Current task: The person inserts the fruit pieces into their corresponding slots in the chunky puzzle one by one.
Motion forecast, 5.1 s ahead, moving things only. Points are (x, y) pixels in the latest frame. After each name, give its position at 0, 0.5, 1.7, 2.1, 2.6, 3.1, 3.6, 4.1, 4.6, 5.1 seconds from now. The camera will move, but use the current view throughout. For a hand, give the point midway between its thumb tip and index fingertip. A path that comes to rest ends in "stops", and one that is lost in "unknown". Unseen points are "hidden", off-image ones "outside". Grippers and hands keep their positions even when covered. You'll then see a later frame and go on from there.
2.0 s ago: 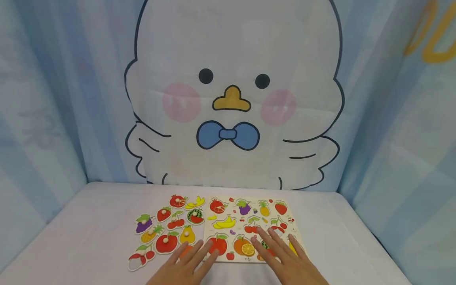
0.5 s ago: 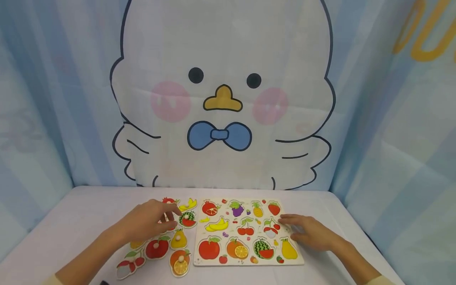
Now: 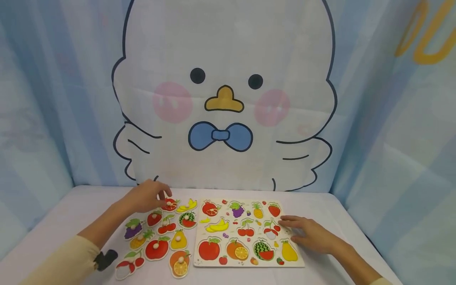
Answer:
red pomegranate puzzle piece: (170, 205) (170, 205) (178, 200) (190, 200) (202, 207) (210, 210) stops
left hand: (172, 201) (174, 204) (180, 198) (192, 199) (204, 204) (211, 208) (213, 206) stops

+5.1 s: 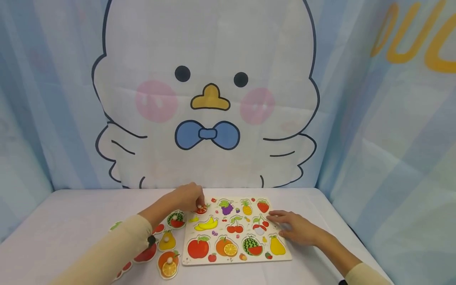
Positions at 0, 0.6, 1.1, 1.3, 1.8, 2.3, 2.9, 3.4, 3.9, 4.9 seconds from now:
purple grapes puzzle piece: (121, 232) (121, 232) (121, 232) (121, 232) (121, 232) (121, 232) (118, 234) (118, 234) (116, 231) (145, 218)
left hand: (203, 208) (201, 203) (187, 205) (179, 206) (156, 212) (137, 220) (124, 230) (124, 231) (123, 228) (152, 215)

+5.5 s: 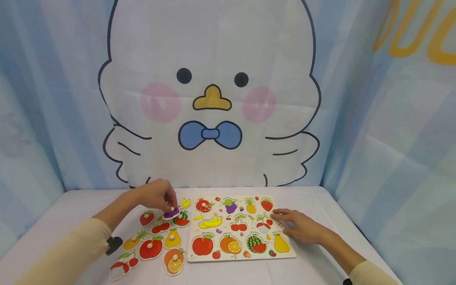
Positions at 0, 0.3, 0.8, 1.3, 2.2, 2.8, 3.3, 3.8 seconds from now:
purple grapes puzzle piece: (171, 212) (182, 210) (198, 208) (210, 206) (226, 207) (230, 207) stops
left hand: (178, 210) (187, 207) (203, 205) (215, 203) (229, 204) (234, 203) stops

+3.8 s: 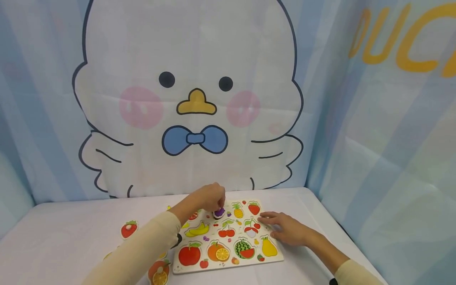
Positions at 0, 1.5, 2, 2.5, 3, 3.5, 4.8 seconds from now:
left hand: (223, 209) (220, 213) (218, 215) (200, 217) (183, 219) (165, 223) (120, 247)

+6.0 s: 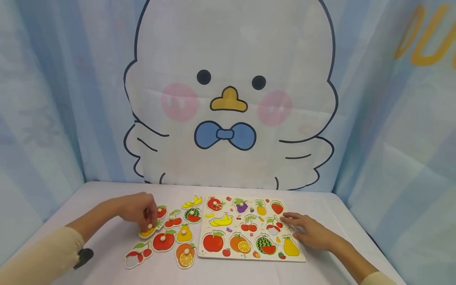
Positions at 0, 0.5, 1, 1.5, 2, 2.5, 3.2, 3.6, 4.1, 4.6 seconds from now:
yellow pineapple puzzle piece: (148, 230) (169, 220) (192, 216) (206, 212) (222, 209) (239, 209) (251, 208) (257, 209) (260, 209) (261, 209)
left hand: (156, 228) (176, 218) (197, 213) (211, 210) (227, 207) (243, 208) (254, 206) (260, 207) (263, 207) (265, 207)

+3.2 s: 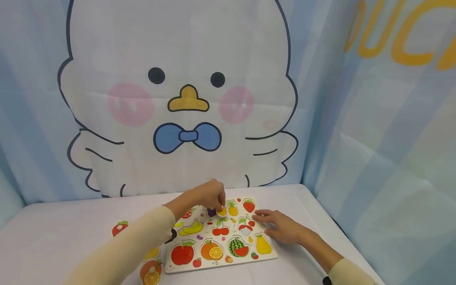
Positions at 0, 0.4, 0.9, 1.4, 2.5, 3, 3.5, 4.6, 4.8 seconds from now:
yellow pineapple puzzle piece: (222, 211) (229, 210) (232, 210) stops
left hand: (225, 208) (231, 208) (235, 207) (237, 207) (234, 209) (231, 209) (218, 208) (186, 215) (178, 216)

